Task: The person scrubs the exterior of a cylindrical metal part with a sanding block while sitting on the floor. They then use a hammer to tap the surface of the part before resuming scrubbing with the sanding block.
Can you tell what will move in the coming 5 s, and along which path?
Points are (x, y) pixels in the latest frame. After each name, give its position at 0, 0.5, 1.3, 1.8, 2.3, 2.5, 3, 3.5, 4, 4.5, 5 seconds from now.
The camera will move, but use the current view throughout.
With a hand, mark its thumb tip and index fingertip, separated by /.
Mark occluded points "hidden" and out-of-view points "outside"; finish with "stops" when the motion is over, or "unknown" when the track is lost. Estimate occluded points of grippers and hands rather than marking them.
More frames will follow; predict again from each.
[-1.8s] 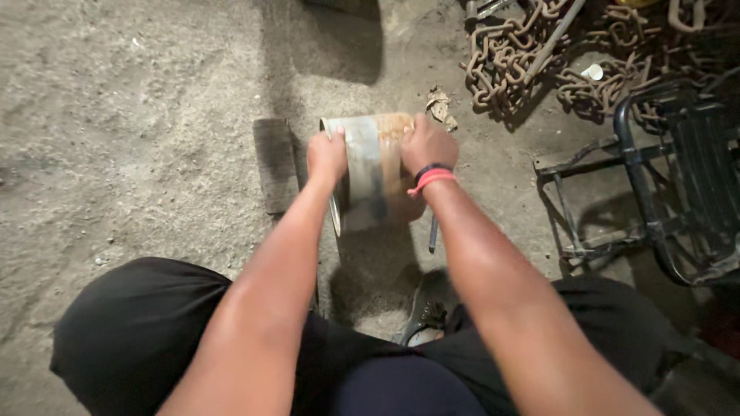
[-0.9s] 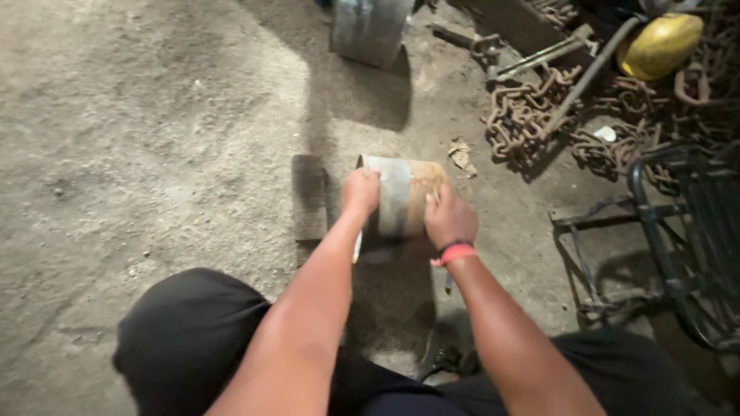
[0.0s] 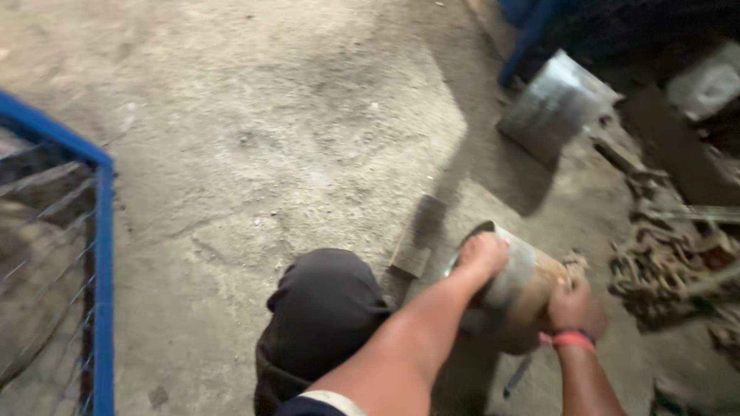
rusty cylindrical metal pot: (512, 289) (505, 288) (512, 289) (519, 277) (504, 285) (517, 282) (515, 277) (522, 279) (530, 269) (518, 273) (515, 273)
small dark sanding block: (569, 282) (544, 311) (536, 321) (544, 309) (601, 335) (608, 333) (620, 343) (622, 339) (660, 331) outside (640, 290)
left hand: (507, 239)/(492, 248) (497, 243)/(484, 249) (499, 237)/(485, 228) (509, 266)/(499, 238) (486, 278)/(483, 273) (517, 267)/(515, 264) (511, 342)/(505, 323) (507, 333)/(498, 323) (514, 245)/(497, 253) (501, 240)/(485, 253) (498, 244)/(477, 254)
right hand: (557, 279)/(569, 283) (539, 306)/(547, 310) (529, 314)/(536, 317) (537, 304)/(548, 303) (598, 325)/(595, 331) (605, 323)/(608, 326) (622, 330)/(621, 336) (619, 327)/(620, 333) (655, 315)/(650, 323) outside (663, 283)/(650, 271)

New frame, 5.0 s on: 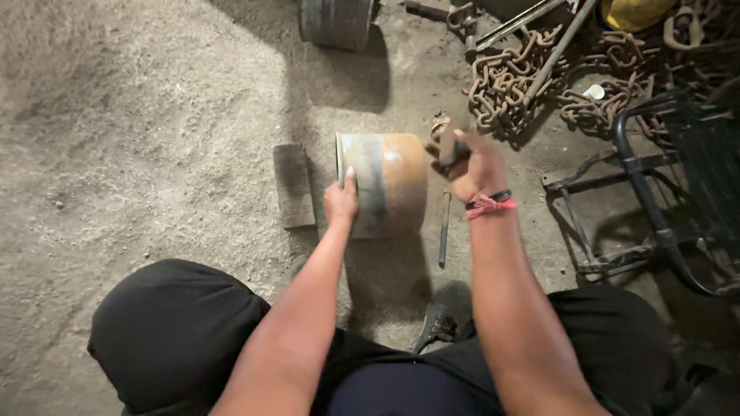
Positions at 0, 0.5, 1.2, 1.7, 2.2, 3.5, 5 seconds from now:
small dark sanding block: (452, 147) (400, 159) (440, 132) (406, 169) (420, 167) hidden hidden
left hand: (351, 170)/(347, 188) (354, 169)/(348, 187) (355, 167)/(348, 186) (352, 165)/(350, 182) (353, 165)/(354, 182) stops
right hand: (461, 131)/(453, 125) (384, 183)/(401, 156) (438, 149)/(444, 124) (402, 186)/(408, 169) (413, 183)/(418, 162) (374, 207)/(370, 181) (381, 214)/(375, 183)

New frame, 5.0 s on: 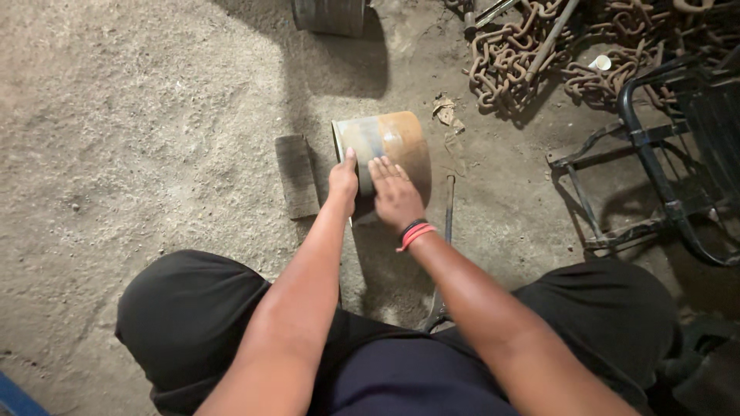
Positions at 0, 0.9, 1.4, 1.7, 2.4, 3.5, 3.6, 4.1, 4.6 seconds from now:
right hand: (382, 192)/(375, 162) (394, 185)/(389, 155) (389, 184)/(384, 156) (419, 164)/(422, 137) (392, 182)/(389, 156) (376, 187)/(369, 162) (386, 176)/(380, 152) (386, 171)/(381, 148) (389, 168)/(385, 148)

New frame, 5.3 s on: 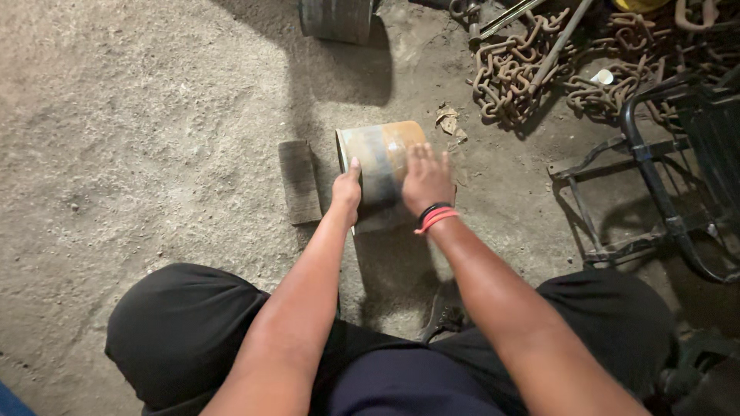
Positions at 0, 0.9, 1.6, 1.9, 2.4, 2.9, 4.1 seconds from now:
right hand: (412, 171)/(410, 148) (408, 172)/(408, 151) (411, 174)/(406, 153) (384, 187)/(381, 164) (372, 200)/(368, 176) (373, 203)/(369, 177) (397, 187)/(393, 159)

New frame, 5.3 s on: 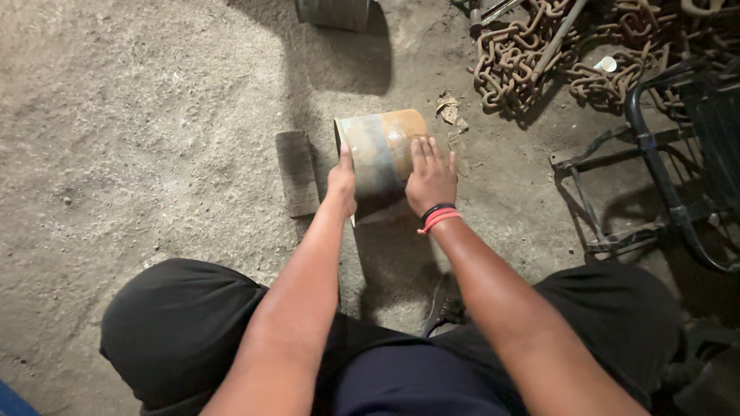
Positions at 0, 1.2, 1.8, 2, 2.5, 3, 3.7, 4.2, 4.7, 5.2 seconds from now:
right hand: (416, 172)/(415, 142) (404, 177)/(404, 144) (393, 182)/(388, 153) (399, 178)/(395, 149) (388, 183)/(381, 158) (371, 194)/(362, 169) (410, 172)/(407, 138) (401, 177)/(400, 143) (389, 182)/(384, 146) (379, 190)/(372, 156)

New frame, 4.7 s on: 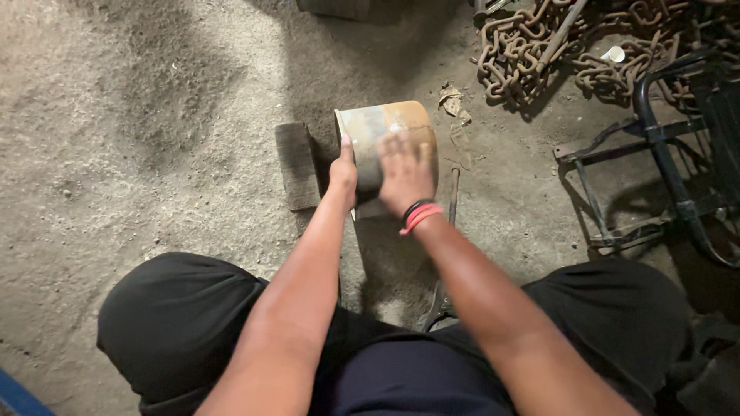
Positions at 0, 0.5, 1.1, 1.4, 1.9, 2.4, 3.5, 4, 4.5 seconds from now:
left hand: (346, 138)/(354, 157) (345, 141)/(358, 159) (346, 142)/(356, 160) (348, 143)/(360, 157) (349, 142)/(358, 157) (351, 144)/(369, 157) (354, 149)/(367, 162) (355, 150)/(365, 165) (355, 152)/(364, 169)
right hand: (390, 174)/(385, 137) (380, 182)/(373, 147) (388, 174)/(384, 139) (402, 165)/(402, 131) (414, 160)/(415, 124) (417, 156)/(421, 120) (424, 143)/(429, 128) (416, 146)/(421, 127) (417, 145)/(419, 129)

